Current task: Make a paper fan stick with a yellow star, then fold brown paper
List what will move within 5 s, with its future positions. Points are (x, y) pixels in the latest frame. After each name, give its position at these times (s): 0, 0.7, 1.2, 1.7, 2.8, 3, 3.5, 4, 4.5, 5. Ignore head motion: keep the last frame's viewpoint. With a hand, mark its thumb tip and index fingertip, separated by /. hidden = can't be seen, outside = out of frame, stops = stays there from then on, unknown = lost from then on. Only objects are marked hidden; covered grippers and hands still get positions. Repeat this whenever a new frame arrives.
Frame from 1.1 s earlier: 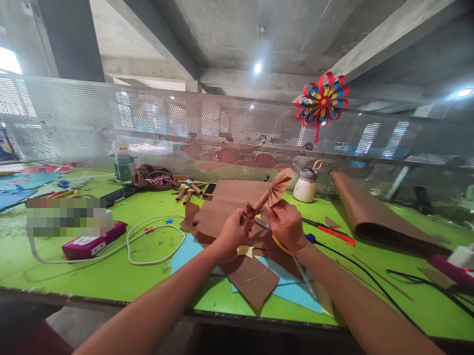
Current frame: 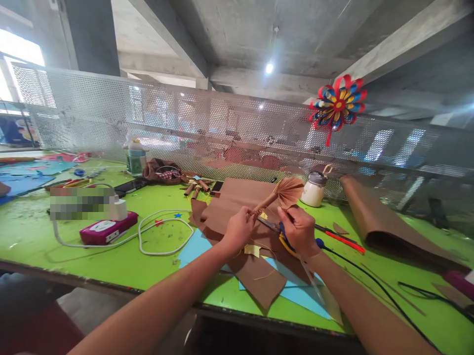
brown pleated paper fan stick: (278, 194) (285, 197) (278, 205) (270, 203) (254, 202) (256, 201) (250, 197) (250, 195) (274, 181) (253, 179)
yellow paper star: (253, 250) (253, 250) (253, 250) (253, 250) (253, 250) (253, 250) (253, 250) (253, 249) (254, 248) (303, 297)
left hand: (256, 215)/(254, 218) (260, 223)/(259, 220) (259, 206)/(262, 205) (267, 211)/(263, 215) (256, 206)/(256, 210) (254, 204)/(256, 209) (249, 198)/(253, 199) (247, 195)/(253, 194) (257, 213)/(268, 212) (258, 204)/(265, 205)
right hand: (281, 212)/(283, 220) (295, 197)/(298, 201) (290, 200)/(291, 205) (275, 210)/(275, 214) (270, 219)/(272, 195) (289, 199)/(287, 195) (278, 215)/(262, 209) (248, 242)/(242, 245) (261, 221)/(254, 219) (255, 236)/(250, 233)

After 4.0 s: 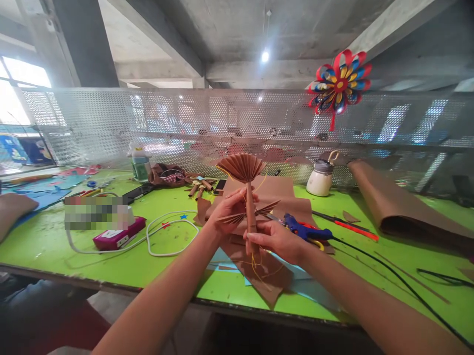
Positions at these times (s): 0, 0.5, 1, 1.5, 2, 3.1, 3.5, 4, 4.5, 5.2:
brown pleated paper fan stick: (248, 191) (270, 174) (249, 174) (253, 190) (258, 173) (239, 164) (236, 194) (233, 210) stops
yellow paper star: (257, 245) (257, 244) (310, 290) hidden hidden hidden hidden hidden hidden hidden
left hand: (245, 192)/(251, 190) (257, 208)/(268, 207) (257, 199)/(265, 199) (259, 207)/(264, 211) (256, 198)/(265, 200) (235, 180)/(244, 185) (232, 207)/(238, 213) (235, 216)/(237, 221) (218, 235)/(219, 231) (264, 238)/(265, 243)
right hand: (248, 238)/(243, 241) (261, 216)/(255, 214) (256, 232)/(251, 229) (256, 235)/(263, 243) (378, 330)/(373, 354) (246, 235)/(243, 226) (234, 253)/(234, 250) (254, 252)/(244, 252) (253, 253)/(252, 261) (345, 288)/(335, 281)

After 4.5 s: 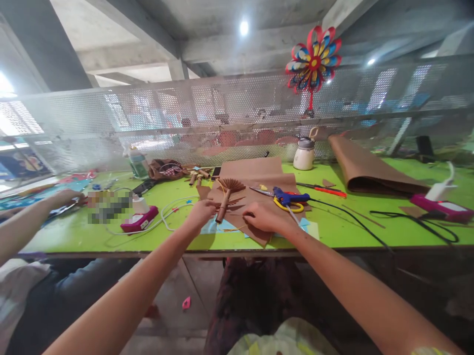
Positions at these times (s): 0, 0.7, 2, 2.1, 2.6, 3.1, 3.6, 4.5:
small yellow paper sheet: (313, 230) (313, 228) (340, 221) (334, 207) (252, 190) (258, 191) stops
left hand: (218, 208)/(219, 205) (255, 207)/(256, 210) (254, 207)/(254, 210) (257, 208)/(255, 211) (253, 188)/(258, 189) (255, 192)/(264, 191) (259, 189)/(265, 192) (264, 194)/(262, 194)
right hand: (247, 217)/(247, 223) (309, 226)/(304, 224) (360, 224)/(359, 229) (339, 204)/(339, 208) (262, 202)/(261, 206) (266, 192)/(268, 193) (268, 189)/(269, 191) (266, 195)/(266, 187)

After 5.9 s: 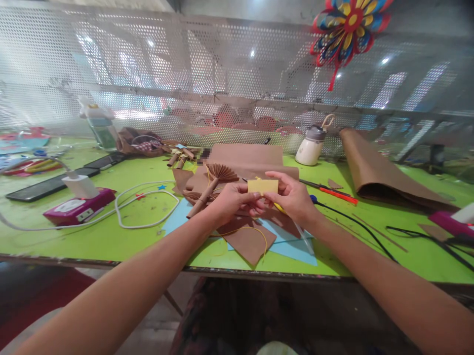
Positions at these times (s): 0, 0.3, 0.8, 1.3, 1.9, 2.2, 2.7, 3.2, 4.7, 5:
small yellow paper sheet: (262, 186) (258, 185) (262, 196) (261, 196) (262, 196) (263, 197) (262, 193) (262, 193) (264, 189) (265, 190)
left hand: (264, 196)/(266, 199) (259, 193)/(259, 195) (258, 202)/(258, 204) (254, 203)/(260, 201) (266, 205)/(267, 210) (265, 208)/(268, 210) (267, 206)/(268, 206) (266, 203)/(266, 205) stops
right hand: (264, 195)/(265, 175) (268, 191)/(269, 178) (275, 201)/(264, 181) (271, 209)/(262, 201) (269, 197)/(267, 201) (266, 196)/(268, 199) (264, 195)/(268, 196) (265, 194)/(268, 194) (264, 195)/(267, 177) (263, 196)/(266, 177)

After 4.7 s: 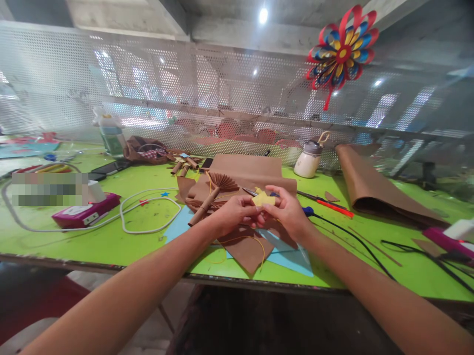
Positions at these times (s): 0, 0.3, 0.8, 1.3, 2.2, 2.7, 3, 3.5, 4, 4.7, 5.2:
small yellow paper sheet: (264, 199) (265, 200) (262, 198) (260, 198) (261, 208) (261, 210) (262, 210) (261, 209) stops
left hand: (265, 210)/(264, 213) (266, 210)/(268, 213) (262, 208)/(262, 212) (259, 204)/(256, 208) (264, 218)/(268, 218) (266, 221)/(271, 218) (269, 219)/(271, 218) (270, 217)/(270, 218) (269, 217)/(267, 216) stops
right hand: (264, 205)/(267, 188) (263, 206)/(266, 188) (267, 203)/(265, 189) (278, 191)/(276, 182) (270, 211)/(264, 215) (266, 209)/(266, 209) (265, 207)/(270, 207) (264, 206)/(269, 206) (263, 205)/(268, 206) (264, 210)/(263, 200) (262, 208)/(262, 208)

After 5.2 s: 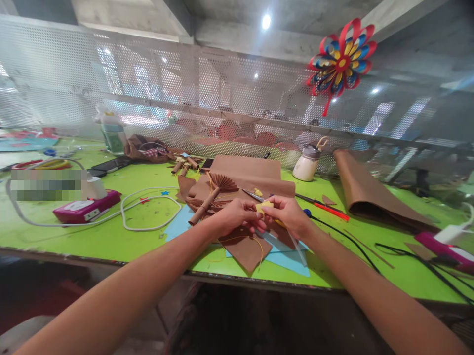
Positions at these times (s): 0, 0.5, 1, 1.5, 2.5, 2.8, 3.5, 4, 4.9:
left hand: (267, 218)/(265, 219) (264, 211)/(261, 216) (263, 209)/(260, 210) (258, 209)/(259, 210) (266, 206)/(262, 221) (267, 208)/(265, 220) (267, 211)/(265, 219) (266, 213)/(264, 222) (262, 211)/(258, 218)
right hand: (262, 209)/(261, 208) (265, 205)/(266, 209) (267, 209)/(263, 204) (265, 209)/(260, 208) (265, 200)/(267, 213) (264, 205)/(265, 211) (263, 204)/(264, 211) (261, 206)/(264, 214) (276, 195)/(285, 204)

